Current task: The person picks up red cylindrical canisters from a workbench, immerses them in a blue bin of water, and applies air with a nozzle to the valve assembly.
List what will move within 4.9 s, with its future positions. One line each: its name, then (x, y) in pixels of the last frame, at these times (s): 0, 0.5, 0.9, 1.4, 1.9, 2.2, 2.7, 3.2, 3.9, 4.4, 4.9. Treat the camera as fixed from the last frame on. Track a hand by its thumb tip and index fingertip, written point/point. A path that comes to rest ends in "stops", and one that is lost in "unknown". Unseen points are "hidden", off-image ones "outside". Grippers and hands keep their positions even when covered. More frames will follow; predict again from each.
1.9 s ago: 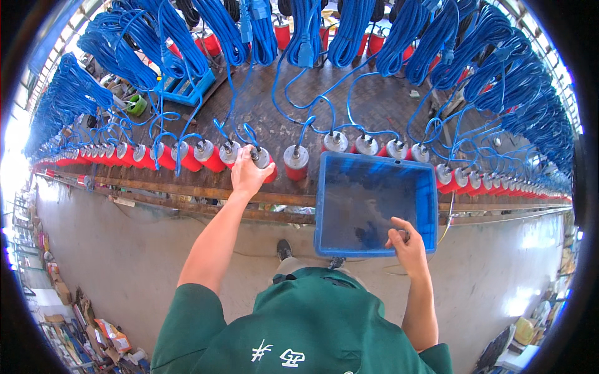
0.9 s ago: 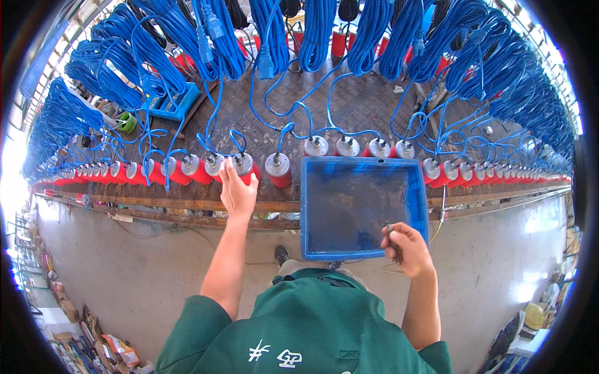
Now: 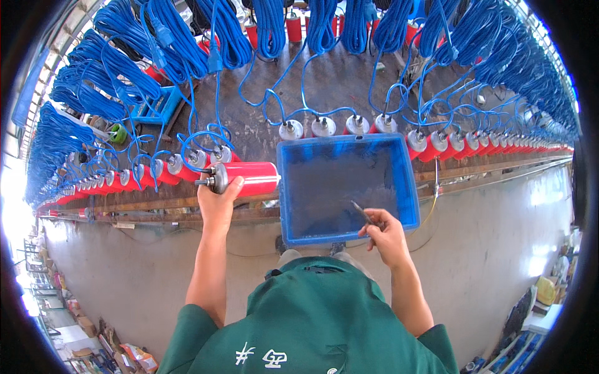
red canister with blue cable: (244, 179) (268, 204) stops
metal T-handled valve stem: (368, 217) (337, 210) (320, 196) stops
left hand: (243, 176)/(224, 164) (245, 191)/(256, 189) (244, 191)/(259, 189) (246, 191)/(259, 189) stops
right hand: (368, 223)/(366, 209) (346, 214)/(343, 206) (328, 201)/(325, 190) (335, 191)/(328, 188) (339, 183)/(339, 202) (337, 185)/(339, 203) (328, 185)/(337, 192) (328, 187)/(324, 184) (329, 189)/(331, 191) (327, 195)/(328, 173) (329, 191)/(331, 182)

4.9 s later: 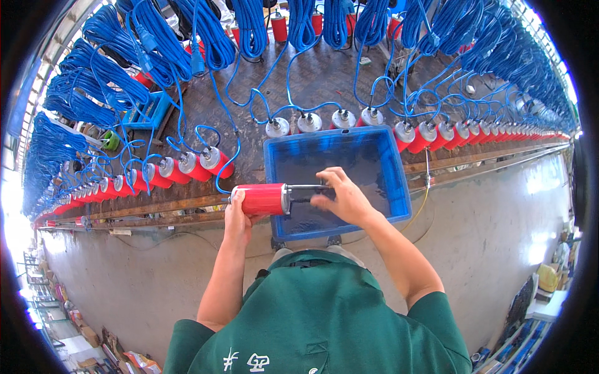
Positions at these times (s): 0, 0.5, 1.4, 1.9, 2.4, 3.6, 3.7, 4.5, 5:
red canister with blue cable: (259, 199) (259, 198) (260, 197) (256, 199) (261, 197) (265, 197) (265, 197) (313, 184) (318, 182)
metal T-handled valve stem: (310, 187) (308, 185) (312, 184) (307, 183) (308, 177) (313, 177) (313, 176) (353, 179) (358, 181)
metal air nozzle with yellow hose: (428, 171) (428, 171) (434, 166) (436, 178) (366, 204) (397, 178) (443, 155) (429, 167) (431, 170)
left hand: (240, 186)/(251, 186) (238, 185)/(251, 185) (228, 189)/(241, 185) (228, 190)/(241, 187) (234, 188)/(249, 186) (242, 188)/(251, 187) (246, 187)/(250, 187) (300, 180)/(296, 179) (311, 203)/(306, 194)
right hand: (319, 186)/(321, 177) (315, 194)/(315, 174) (422, 159)/(425, 157) (437, 163)/(433, 157) (353, 173)/(350, 176) (390, 149)/(389, 136) (431, 148)/(428, 134) (425, 178)/(427, 171) (423, 178)/(429, 167)

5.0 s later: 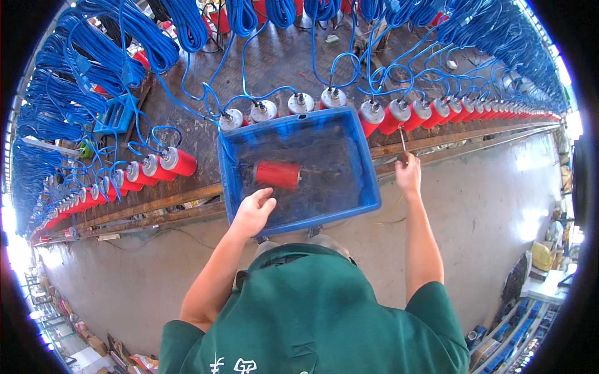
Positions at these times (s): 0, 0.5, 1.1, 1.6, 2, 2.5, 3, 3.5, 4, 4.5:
left hand: (272, 196)/(268, 186) (273, 206)/(271, 200) (274, 206)/(273, 200) (273, 205)/(272, 200) (273, 206)/(272, 200) (274, 205)/(272, 200) (274, 205)/(272, 199) (274, 205)/(272, 200) (276, 194)/(275, 180) (273, 184)/(291, 156)
right hand: (398, 160)/(404, 148) (376, 170)/(378, 156) stops

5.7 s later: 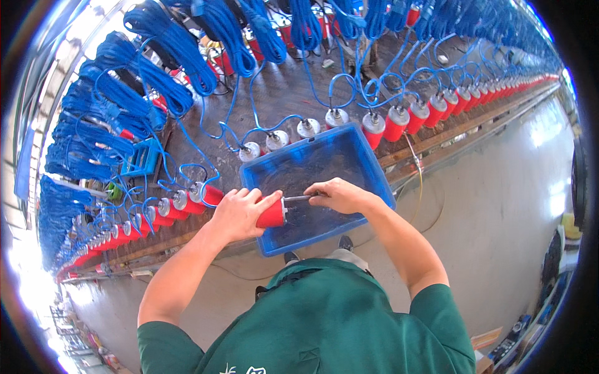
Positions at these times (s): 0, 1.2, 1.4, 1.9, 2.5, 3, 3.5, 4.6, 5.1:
red canister with blue cable: (262, 212) (252, 224) (253, 223) (254, 224) (255, 224) (256, 224) (257, 224) (256, 220) (248, 217)
metal T-handled valve stem: (305, 197) (293, 201) (295, 203) (296, 204) (298, 204) (295, 206) (294, 206) (307, 234) (308, 230)
left hand: (263, 225)/(280, 189) (257, 236)/(265, 199) (256, 237)/(264, 199) (256, 237)/(265, 201) (259, 236)/(267, 199) (260, 236)/(269, 199) (261, 236)/(270, 200) (233, 218)/(225, 217) (231, 209)/(236, 204)
right hand: (312, 203)/(310, 192) (298, 192)/(291, 194) (296, 204)/(287, 182) (299, 193)/(297, 199) (300, 206)/(301, 199) (284, 209)/(292, 203) (281, 211)/(292, 204) (270, 226)/(275, 205) (273, 220)/(281, 193)

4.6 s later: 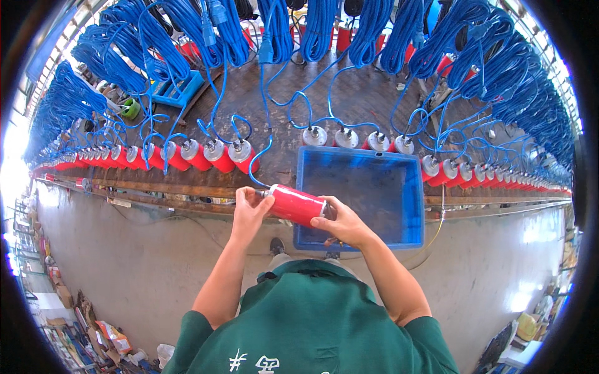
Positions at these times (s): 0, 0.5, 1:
red canister with blue cable: (296, 206) (290, 200) (276, 153)
metal T-handled valve stem: (333, 237) (334, 233) (392, 248)
left hand: (271, 193)/(257, 188) (278, 185)/(277, 180) (288, 150)/(267, 133)
right hand: (311, 218)/(316, 197) (316, 213)/(327, 188) (386, 228)/(390, 215)

